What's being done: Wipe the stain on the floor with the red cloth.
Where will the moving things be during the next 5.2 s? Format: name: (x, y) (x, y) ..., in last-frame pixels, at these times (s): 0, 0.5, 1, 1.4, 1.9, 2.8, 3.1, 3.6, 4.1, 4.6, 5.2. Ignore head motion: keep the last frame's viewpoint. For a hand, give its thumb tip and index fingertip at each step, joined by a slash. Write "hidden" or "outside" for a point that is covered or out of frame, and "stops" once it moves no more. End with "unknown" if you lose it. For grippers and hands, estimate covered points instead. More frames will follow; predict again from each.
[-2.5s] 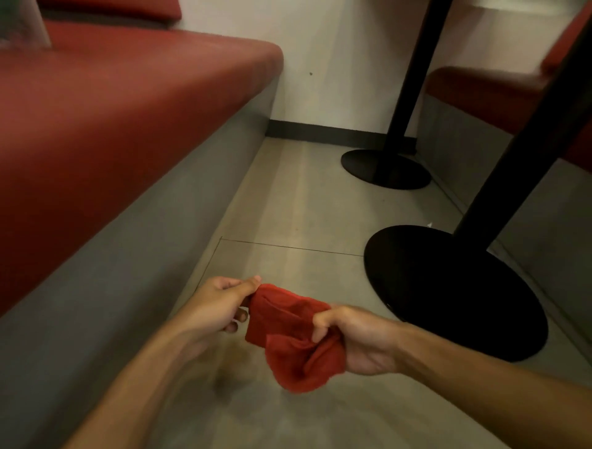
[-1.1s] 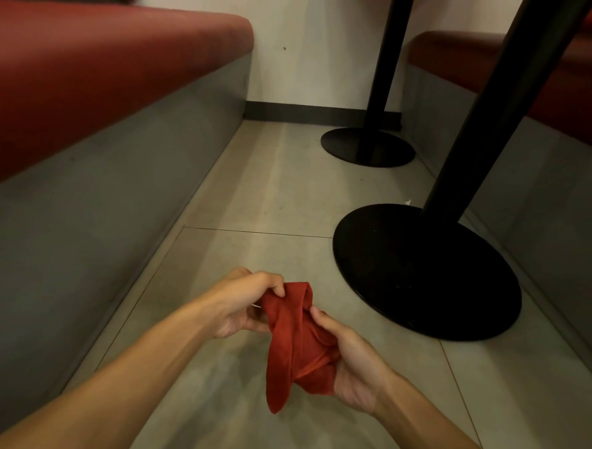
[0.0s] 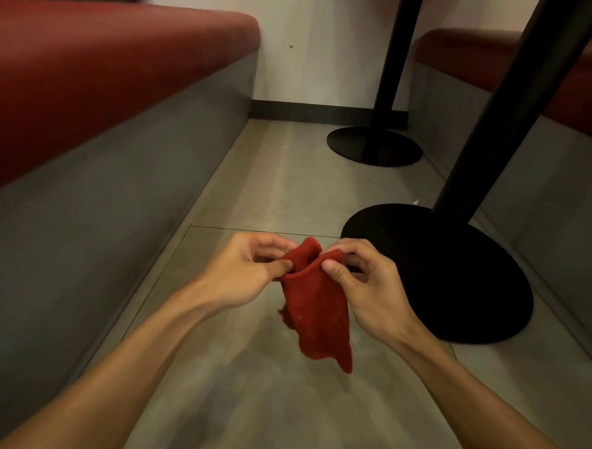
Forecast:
red cloth: (316, 304) (326, 294) (342, 263) (335, 278) (309, 291) (322, 275) (241, 294) (276, 274) (184, 302) (163, 304) (111, 373)
left hand: (291, 261)/(305, 253) (334, 255)/(344, 245) (271, 240)/(278, 238) (181, 287)/(185, 286) (163, 307)/(167, 297) (158, 303)/(167, 293) (158, 311)/(166, 294) (140, 337)/(138, 317) (124, 348)/(118, 320) outside outside
right hand: (322, 263)/(319, 255) (314, 278)/(308, 247) (336, 250)/(333, 257) (331, 291)/(336, 281) (300, 302)/(303, 286) (306, 280)/(313, 266) (224, 307)/(227, 288) (260, 280)/(265, 268) (165, 321)/(166, 301) (147, 319)/(148, 304) (114, 391)/(100, 379)

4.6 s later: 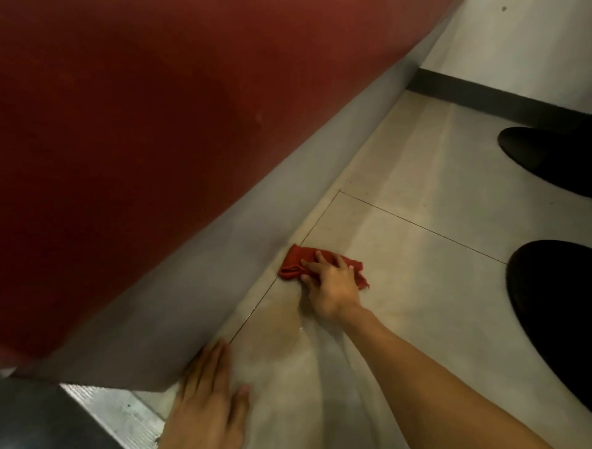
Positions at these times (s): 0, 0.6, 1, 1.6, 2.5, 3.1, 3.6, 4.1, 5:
red cloth: (318, 263) (272, 309) (263, 321) (347, 254) (337, 243) (420, 272) (354, 282) (375, 286) (325, 296)
left hand: (251, 374)/(226, 370) (232, 392)/(219, 348) (229, 397)/(218, 363) (240, 376)/(227, 365) (282, 303)/(276, 275) (278, 301)/(275, 272) (274, 306)/(275, 276) (269, 304)/(275, 273) (249, 359)/(248, 312)
right hand: (304, 272)/(302, 257) (274, 326)/(261, 309) (263, 343)/(250, 326) (341, 264)/(336, 254) (320, 251)/(319, 237) (404, 278)/(404, 268) (335, 285)/(340, 271) (358, 293)/(358, 277) (316, 313)/(308, 293)

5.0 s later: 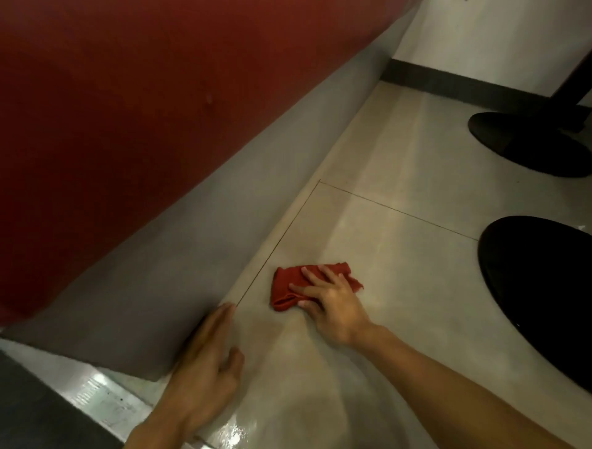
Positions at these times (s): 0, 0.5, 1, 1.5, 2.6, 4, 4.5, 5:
red cloth: (307, 282) (251, 321) (270, 311) (260, 370) (302, 285) (283, 341) (304, 392) (278, 344)
left hand: (236, 347)/(233, 302) (212, 395)/(203, 342) (266, 325)/(272, 297) (257, 400)/(259, 370) (299, 296)/(298, 279) (271, 350)/(282, 339) (305, 427)/(305, 399) (277, 368)/(275, 351)
right hand: (299, 298)/(291, 281) (242, 347)/(232, 328) (361, 308)/(347, 300) (357, 321)/(350, 298) (380, 334)/(370, 316) (392, 351)/(382, 328) stops

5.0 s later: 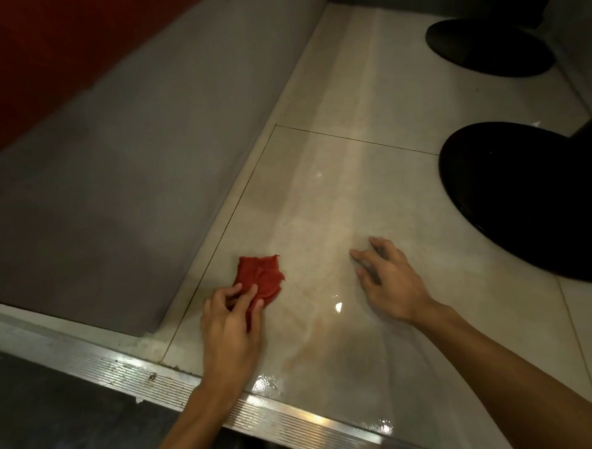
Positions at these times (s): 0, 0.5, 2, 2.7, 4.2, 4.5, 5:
red cloth: (256, 282) (275, 330) (275, 325) (275, 270) (463, 215) (504, 258) (445, 199)
left hand: (259, 302)/(256, 289) (268, 350)/(270, 333) (276, 348)/(272, 329) (274, 290)/(270, 277) (468, 225)/(464, 221) (494, 270)/(525, 257) (427, 203)/(448, 200)
right hand: (361, 270)/(354, 251) (360, 270)/(353, 251) (361, 271)/(355, 251) (369, 274)/(357, 255) (546, 266)/(528, 230) stops

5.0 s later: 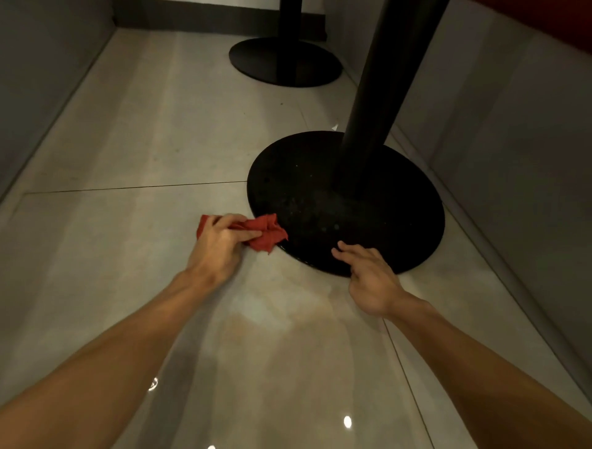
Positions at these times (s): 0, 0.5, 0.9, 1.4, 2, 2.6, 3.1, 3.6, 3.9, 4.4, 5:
red cloth: (253, 232) (309, 280) (248, 283) (183, 304) (139, 345) (58, 414) (199, 328) (89, 353) (216, 338) outside outside
left hand: (235, 243)/(257, 232) (294, 289)/(313, 285) (233, 288)/(247, 288) (165, 326)/(180, 309) (116, 360)/(140, 349) outside/(56, 419) (198, 354)/(203, 325) (95, 380)/(96, 355) (193, 352)/(216, 336) outside outside
right hand: (357, 274)/(333, 243) (353, 273)/(334, 246) (333, 272)/(331, 247) (326, 291)/(319, 271) (325, 322)/(311, 295) (272, 357)/(254, 335) (277, 359)/(256, 332) (276, 361)/(256, 335) (277, 364)/(258, 333) (282, 363)/(260, 334) (281, 365)/(260, 337)

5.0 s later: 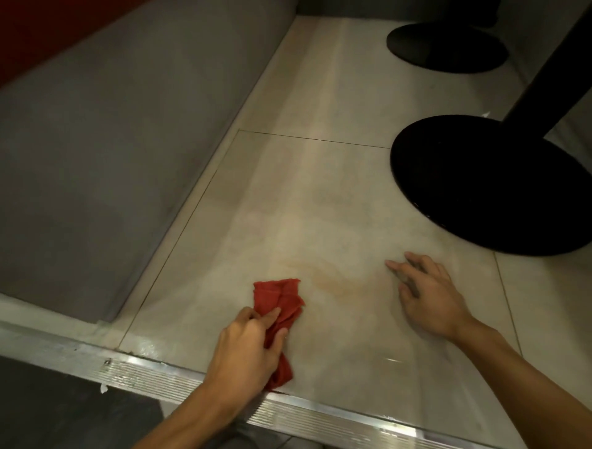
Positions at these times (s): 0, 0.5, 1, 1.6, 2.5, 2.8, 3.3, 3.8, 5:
red cloth: (276, 315) (298, 265) (291, 338) (330, 258) (320, 252) (284, 299) (317, 328) (228, 298) (344, 332)
left hand: (285, 328)/(280, 303) (285, 282)/(297, 266) (303, 357)/(301, 326) (322, 276)/(331, 258) (294, 274)/(322, 250) (271, 326)/(283, 300) (331, 350)/(319, 325) (236, 315)/(226, 296) (358, 344)/(350, 340)
right hand: (402, 285)/(389, 261) (402, 284)/(389, 259) (401, 285)/(389, 260) (402, 288)/(393, 261) (404, 289)/(395, 262) (404, 289)/(393, 263) (405, 288)/(394, 262) (403, 287)/(391, 262) (422, 313)/(415, 283)

